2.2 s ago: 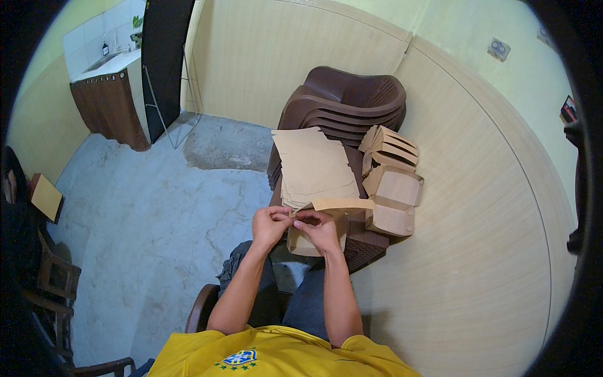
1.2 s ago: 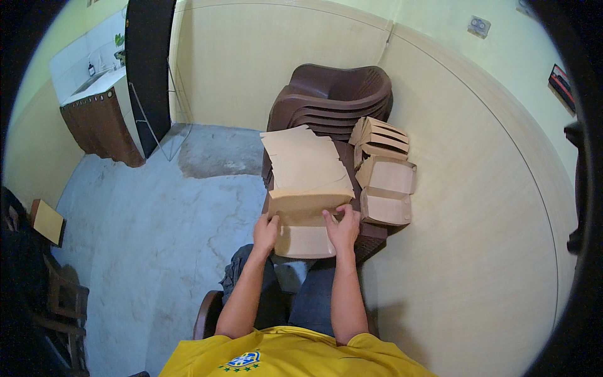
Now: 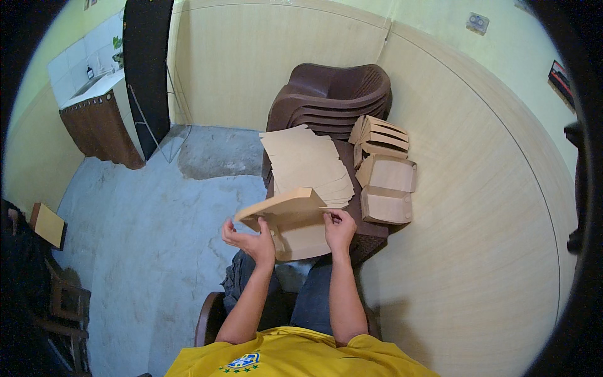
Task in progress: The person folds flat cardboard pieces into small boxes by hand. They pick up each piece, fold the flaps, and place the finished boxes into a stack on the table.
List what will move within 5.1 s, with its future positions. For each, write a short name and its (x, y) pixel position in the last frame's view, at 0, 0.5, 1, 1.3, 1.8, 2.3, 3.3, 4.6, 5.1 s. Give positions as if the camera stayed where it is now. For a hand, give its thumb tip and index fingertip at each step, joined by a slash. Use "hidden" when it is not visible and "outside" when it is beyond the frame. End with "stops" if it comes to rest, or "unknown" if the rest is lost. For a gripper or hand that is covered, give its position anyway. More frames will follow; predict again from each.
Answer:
brown cardboard clamshell box: (290, 224) (272, 213) (276, 218) (280, 214) (285, 220) (285, 219) (301, 205) (295, 231) (297, 236)
left hand: (257, 220)/(229, 221) (302, 204)/(301, 205) (292, 203)/(293, 203) (303, 211)/(304, 208) (318, 218)/(318, 210) (317, 216)/(316, 211) (318, 229)/(317, 223) (317, 212)/(301, 202) (321, 216)/(308, 209)
right hand: (325, 215)/(327, 213) (310, 219)/(310, 209) (310, 220)/(312, 209) (313, 215)/(319, 205) (323, 216)/(327, 214) (322, 217)/(323, 212) (331, 213)/(332, 214) (326, 213)/(331, 205) (326, 215)/(339, 209)

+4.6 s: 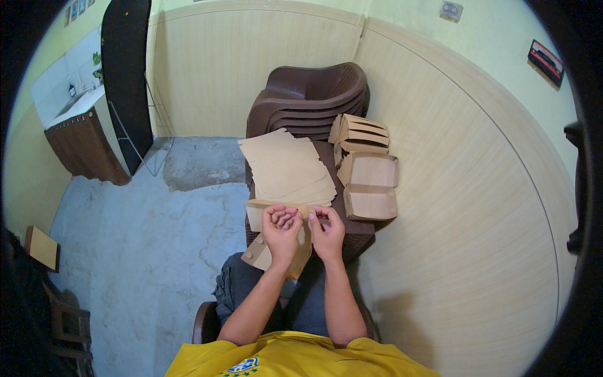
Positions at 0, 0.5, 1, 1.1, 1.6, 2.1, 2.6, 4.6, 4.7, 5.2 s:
brown cardboard clamshell box: (279, 236) (281, 240) (280, 241) (280, 242) (280, 244) (278, 242) (280, 244) (286, 200) (292, 198) (304, 211)
left hand: (299, 215)/(282, 206) (303, 218)/(290, 213) (297, 218)/(285, 217) (296, 218)/(284, 218) (299, 219)/(288, 220) (300, 220)/(292, 216) (297, 220)/(285, 216) (313, 238)/(312, 225) (313, 240)/(314, 230) (305, 230)/(308, 221)
right hand: (308, 215)/(313, 207) (308, 217)/(321, 210) (308, 218)/(311, 214) (306, 218)/(309, 214) (306, 220)/(308, 216) (307, 219)/(309, 215) (303, 221)/(306, 215) (338, 216)/(334, 204) (340, 216)/(337, 202) (334, 211)/(350, 189)

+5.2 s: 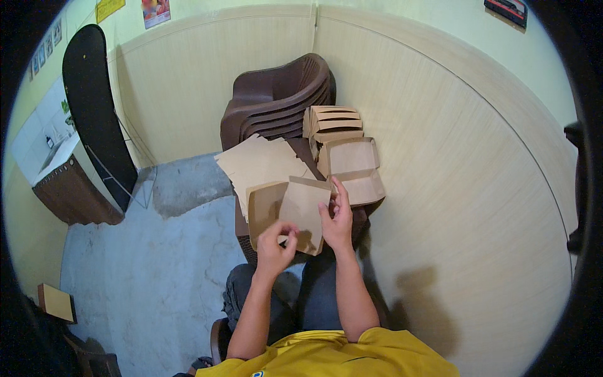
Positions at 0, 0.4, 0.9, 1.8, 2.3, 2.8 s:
brown cardboard clamshell box: (288, 213) (279, 235) (283, 243) (305, 245) stops
left hand: (293, 232)/(294, 222) (296, 209)/(293, 196) (294, 211)/(292, 204) (294, 216)/(291, 202) (298, 217)/(295, 204) (297, 214)/(294, 206)
right hand: (319, 206)/(329, 180) (309, 208)/(312, 198) (314, 211)/(314, 204) (304, 216)/(312, 204) (304, 219)/(312, 207) (309, 219)/(312, 209)

